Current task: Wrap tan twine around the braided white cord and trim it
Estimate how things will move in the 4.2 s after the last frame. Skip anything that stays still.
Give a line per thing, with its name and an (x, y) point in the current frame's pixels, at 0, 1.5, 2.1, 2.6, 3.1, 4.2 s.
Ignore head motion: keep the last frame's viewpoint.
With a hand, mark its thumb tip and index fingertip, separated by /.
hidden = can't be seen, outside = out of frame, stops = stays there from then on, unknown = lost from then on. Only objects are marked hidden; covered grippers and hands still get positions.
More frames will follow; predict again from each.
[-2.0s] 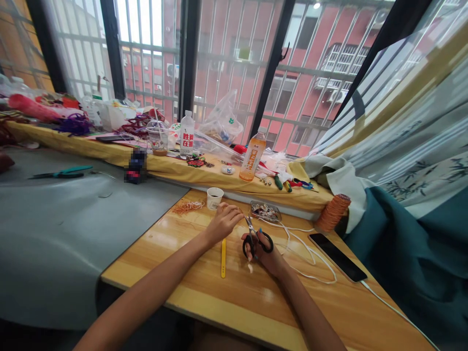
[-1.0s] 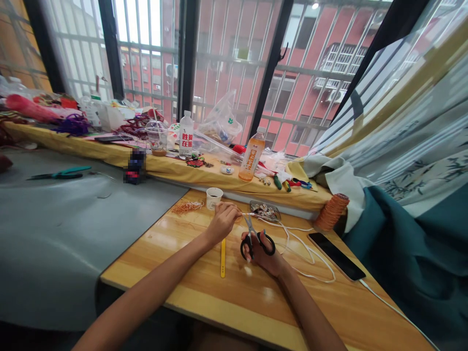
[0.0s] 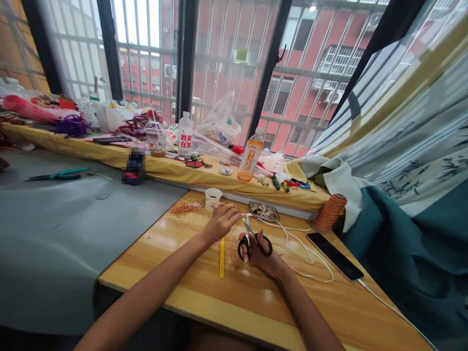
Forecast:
short white cord wrapped with tan twine: (244, 215) (237, 214) (237, 221) (237, 222) (236, 220) (240, 212)
left hand: (238, 218)/(241, 217) (235, 210)/(238, 212) (232, 214)/(240, 219) (232, 213)/(238, 218) (230, 212)/(236, 215) (232, 208)/(236, 209)
right hand: (259, 230)/(242, 239) (252, 231)/(244, 241) (247, 238)/(242, 247) (243, 241)/(249, 251) (246, 240)/(250, 249) (247, 234)/(247, 244)

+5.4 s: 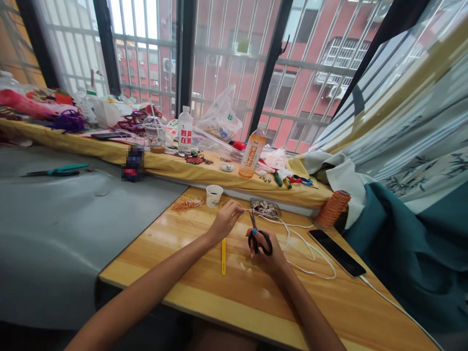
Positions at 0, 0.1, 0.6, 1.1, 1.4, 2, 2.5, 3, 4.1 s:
black-handled scissors: (257, 235) (257, 235) (256, 233) (258, 234) (259, 230) (250, 243) stops
short white cord wrapped with tan twine: (246, 210) (246, 210) (247, 212) (246, 212) (244, 209) (250, 219) (257, 222) (254, 224) (254, 226)
left hand: (242, 211)/(244, 213) (243, 211)/(245, 214) (242, 214)/(245, 218) (241, 214)/(245, 218) (236, 207)/(240, 205) (244, 216)/(249, 213) (251, 228)/(257, 228) (244, 226)/(249, 229) (248, 228)/(249, 234)
right hand: (252, 230)/(248, 238) (252, 230)/(248, 238) (250, 230)/(248, 238) (248, 230)/(249, 238) (250, 235)/(253, 220) (256, 231)/(252, 222) (257, 223)/(251, 227) (261, 226)/(256, 225) (257, 225)/(255, 228)

